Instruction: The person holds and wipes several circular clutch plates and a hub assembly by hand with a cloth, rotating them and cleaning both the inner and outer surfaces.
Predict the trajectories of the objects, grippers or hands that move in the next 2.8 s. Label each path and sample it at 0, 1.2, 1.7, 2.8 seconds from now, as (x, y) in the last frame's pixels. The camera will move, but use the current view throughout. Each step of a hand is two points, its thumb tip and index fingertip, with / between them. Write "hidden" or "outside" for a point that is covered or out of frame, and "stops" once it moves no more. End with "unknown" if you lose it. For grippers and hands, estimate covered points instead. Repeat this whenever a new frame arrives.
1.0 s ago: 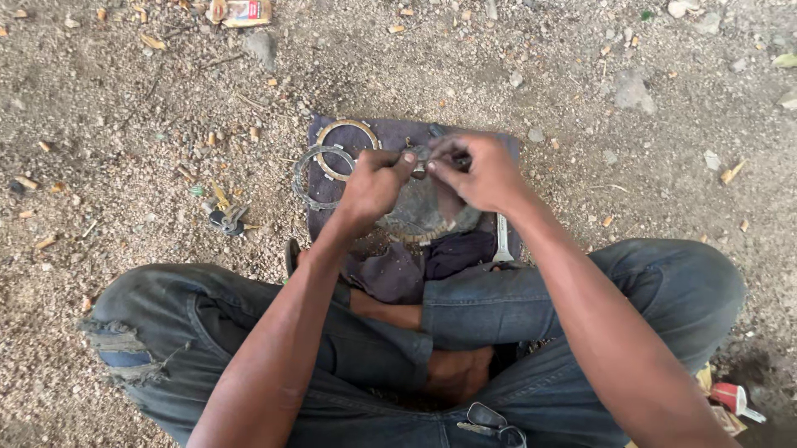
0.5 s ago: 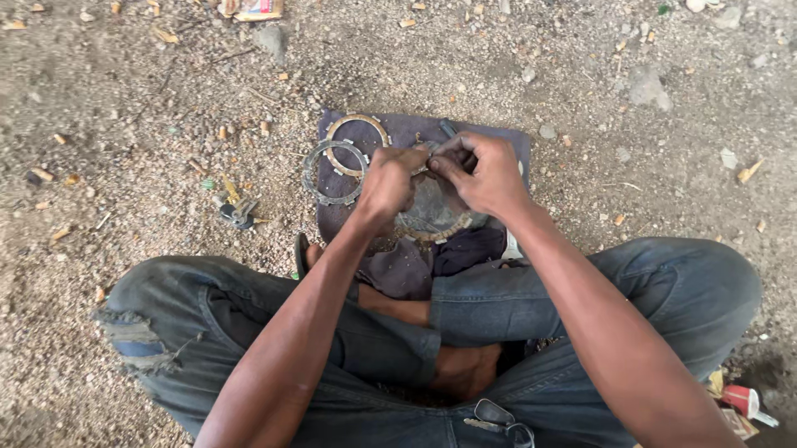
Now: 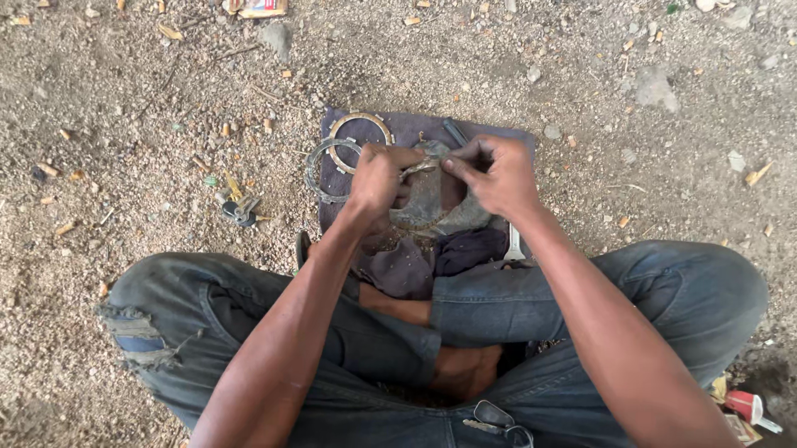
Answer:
left hand: (416, 151)/(421, 172) (412, 159)/(427, 161) (427, 145)/(434, 158) (411, 152)/(428, 163)
right hand: (447, 162)/(453, 160) (421, 169)/(426, 165) (451, 144)/(453, 140) (428, 164)/(430, 159)

